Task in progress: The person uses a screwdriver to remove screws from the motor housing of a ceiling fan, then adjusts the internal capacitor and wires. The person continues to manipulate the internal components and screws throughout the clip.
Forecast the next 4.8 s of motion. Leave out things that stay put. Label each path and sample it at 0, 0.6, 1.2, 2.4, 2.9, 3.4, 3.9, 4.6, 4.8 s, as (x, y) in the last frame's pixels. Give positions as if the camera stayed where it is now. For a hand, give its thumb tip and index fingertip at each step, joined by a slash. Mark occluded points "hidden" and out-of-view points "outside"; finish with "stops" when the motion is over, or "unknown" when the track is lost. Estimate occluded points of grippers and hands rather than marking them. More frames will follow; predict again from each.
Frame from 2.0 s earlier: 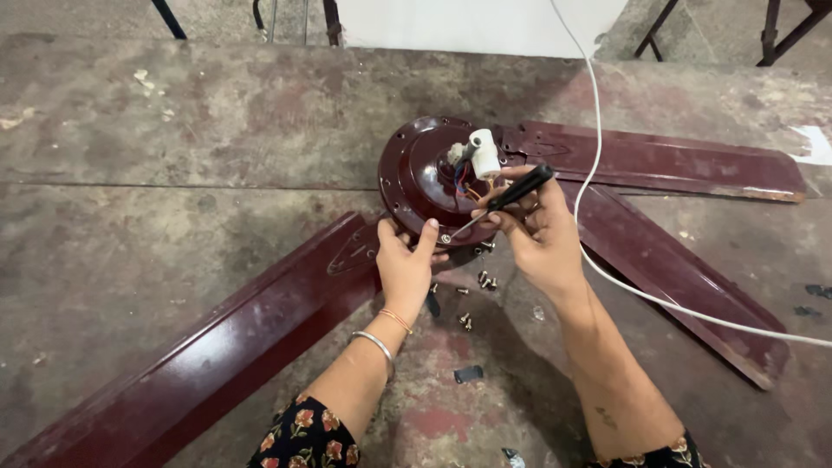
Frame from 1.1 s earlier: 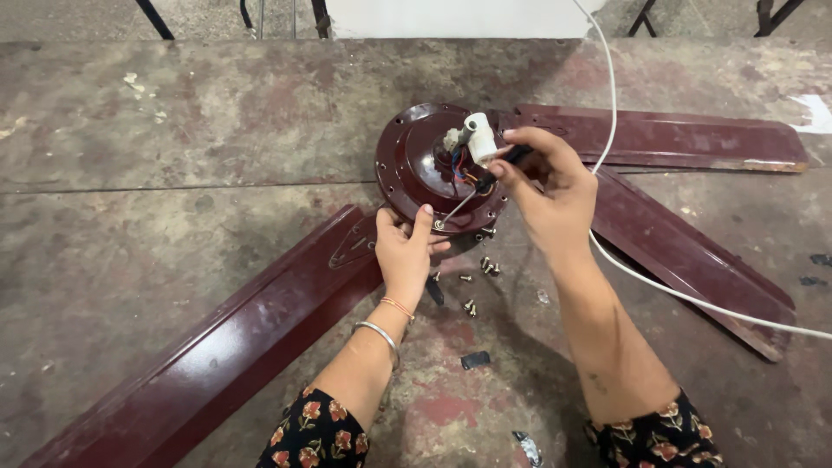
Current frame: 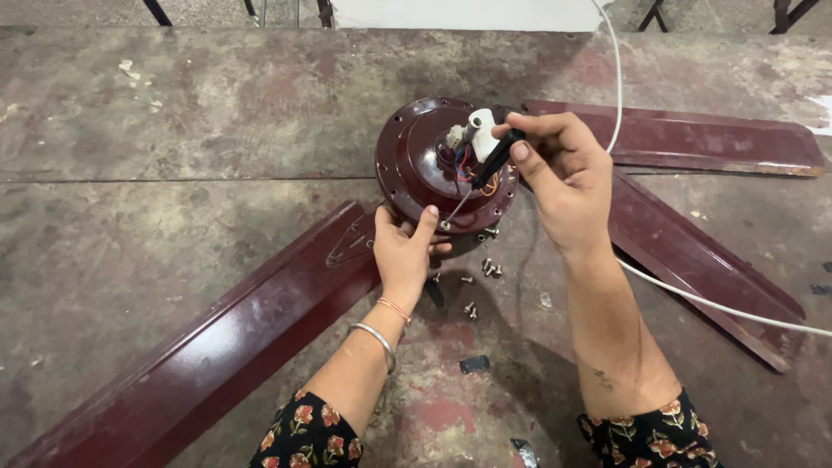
right hand: (518, 147)/(517, 127) (532, 139)/(526, 121) (529, 142)/(525, 128) (515, 143)/(528, 131) (517, 136)/(543, 129) (517, 141)/(536, 132) (512, 144)/(523, 131) (523, 145)/(521, 129) (513, 141)/(512, 124)

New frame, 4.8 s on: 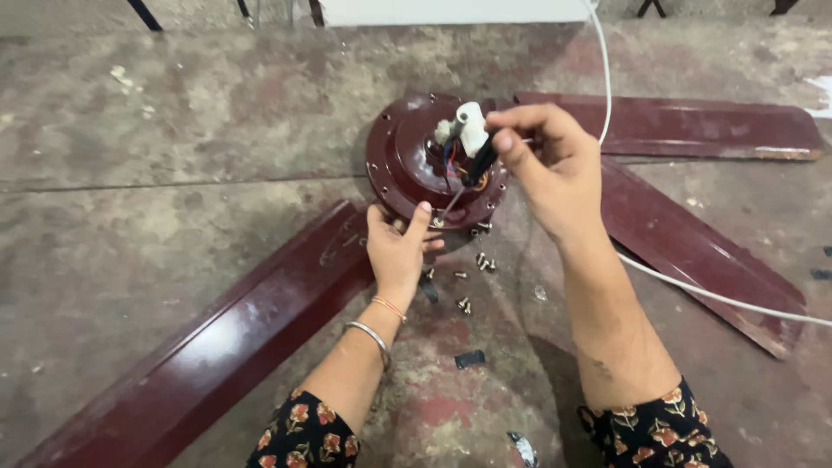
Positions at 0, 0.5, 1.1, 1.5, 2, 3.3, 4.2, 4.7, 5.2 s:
small silver screw: (437, 222) (438, 225) (435, 224) (438, 222) (441, 220) (472, 216) (457, 227) stops
left hand: (423, 203)/(404, 209) (424, 204)/(404, 207) (424, 205)/(405, 208) (424, 203)/(404, 209) (422, 203)/(403, 206) (454, 226)/(419, 175) (460, 239)/(406, 170) (466, 236)/(405, 169) (466, 235)/(407, 170)
right hand: (498, 135)/(497, 118) (493, 138)/(506, 121) (509, 137)/(512, 122) (497, 144)/(512, 129) (494, 142)/(502, 125) (468, 153)/(473, 127) (488, 154)/(475, 130) (488, 147)/(480, 122) (483, 156)/(480, 118)

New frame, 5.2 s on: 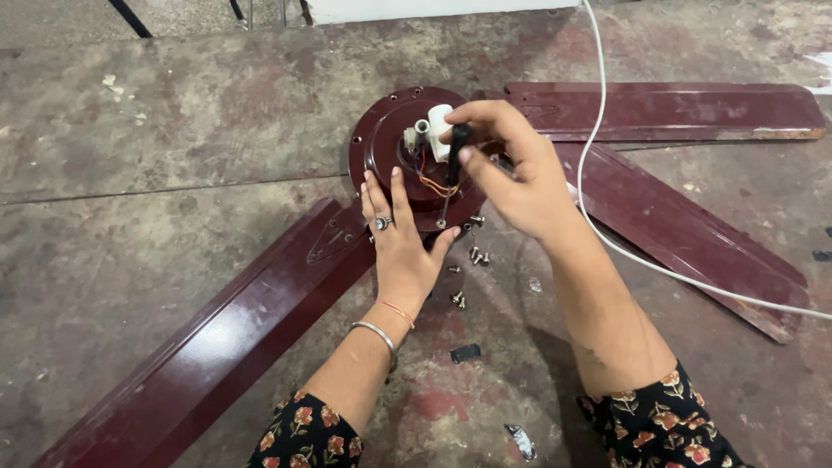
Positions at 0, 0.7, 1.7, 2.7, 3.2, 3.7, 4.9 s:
black-handled screwdriver: (452, 174) (457, 173) (456, 174) (427, 165) (448, 172) (422, 174) (458, 173)
left hand: (457, 233)/(392, 170) (457, 233)/(390, 171) (456, 231)/(389, 170) (448, 231)/(393, 170) (460, 231)/(391, 171) (437, 228)/(391, 174) (456, 232)/(391, 172)
right hand: (460, 153)/(453, 115) (447, 157)/(453, 116) (464, 148)/(457, 110) (429, 176)/(422, 116) (439, 157)/(455, 118) (407, 184)/(415, 143) (460, 154)/(471, 114)

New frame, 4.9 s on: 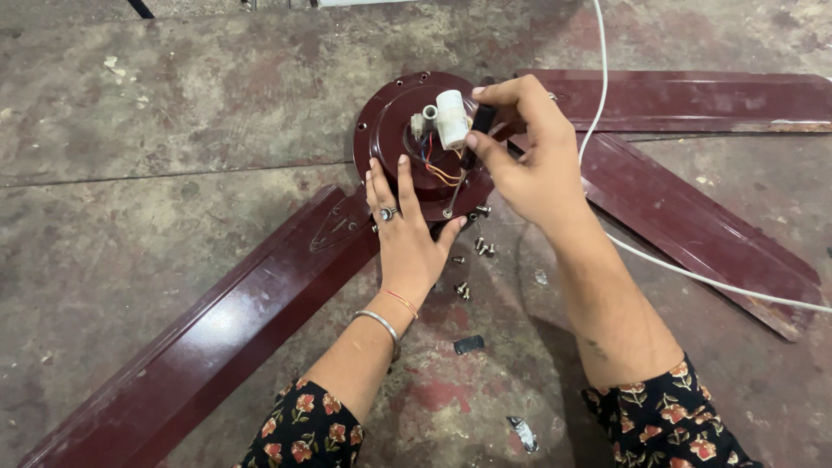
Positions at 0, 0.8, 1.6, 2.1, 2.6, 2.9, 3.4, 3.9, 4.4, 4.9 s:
black-handled screwdriver: (468, 160) (465, 162) (467, 161) (465, 165) (532, 231) (505, 253) (499, 249) stops
left hand: (463, 221)/(398, 158) (462, 224)/(398, 160) (462, 225)/(397, 161) (465, 221)/(398, 158) (443, 225)/(402, 178) (433, 224)/(428, 194) (437, 212)/(427, 205) (438, 215)/(429, 200) (440, 212)/(434, 208) (439, 207)/(428, 206)
right hand: (470, 140)/(483, 98) (467, 145)/(472, 112) (485, 136)/(475, 112) (469, 141)/(452, 115) (485, 193)/(510, 170) (468, 183)/(464, 197) stops

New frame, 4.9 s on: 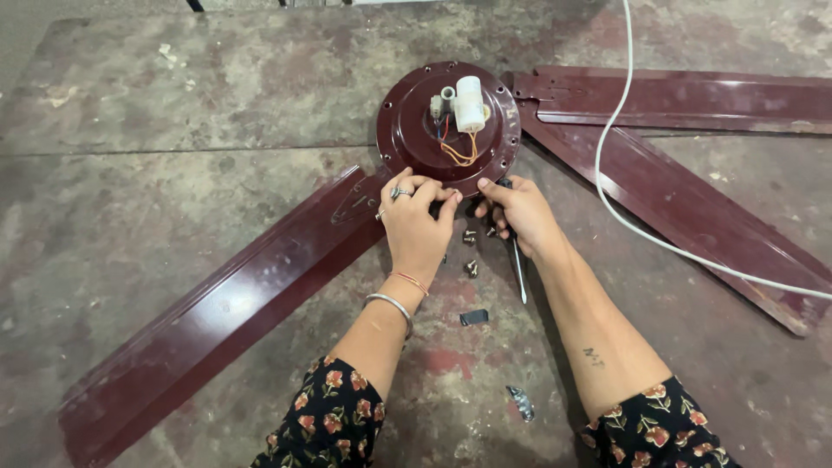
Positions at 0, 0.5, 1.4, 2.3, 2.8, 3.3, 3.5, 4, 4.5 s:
left hand: (456, 197)/(445, 195) (455, 190)/(437, 194) (452, 202)/(438, 178) (472, 204)/(454, 185) (452, 193)/(441, 189) (439, 198)/(437, 180) (448, 198)/(441, 186) (447, 196)/(437, 182) (438, 200)/(432, 179)

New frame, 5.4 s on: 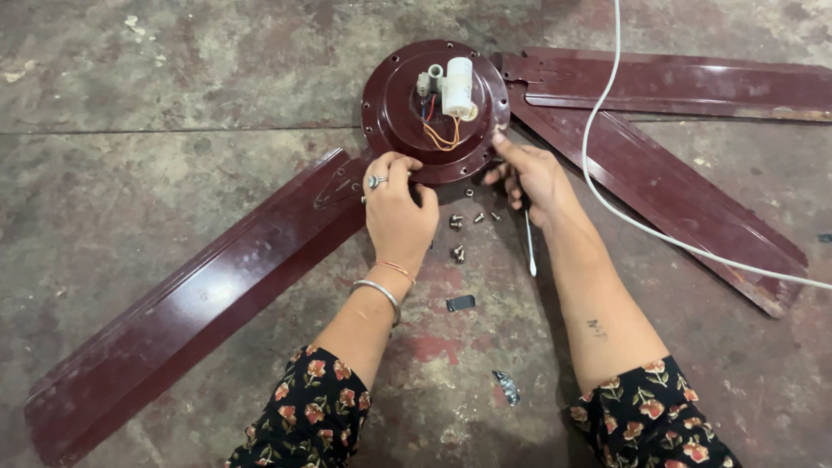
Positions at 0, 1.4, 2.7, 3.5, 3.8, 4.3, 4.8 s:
small silver screw: hidden hidden (391, 164) (391, 165) (384, 162) (373, 156) (373, 156)
left hand: (420, 185)/(416, 167) (401, 175)/(391, 155) (446, 171)/(386, 147) (455, 179)/(387, 147) (460, 189)/(408, 150) (462, 197)/(441, 161) (453, 195)/(441, 164)
right hand: (499, 137)/(498, 164) (502, 140)/(498, 148) (496, 149)/(501, 149) (486, 163)/(498, 164) (491, 155)/(499, 161) (495, 136)/(495, 162) (494, 140)/(500, 163)

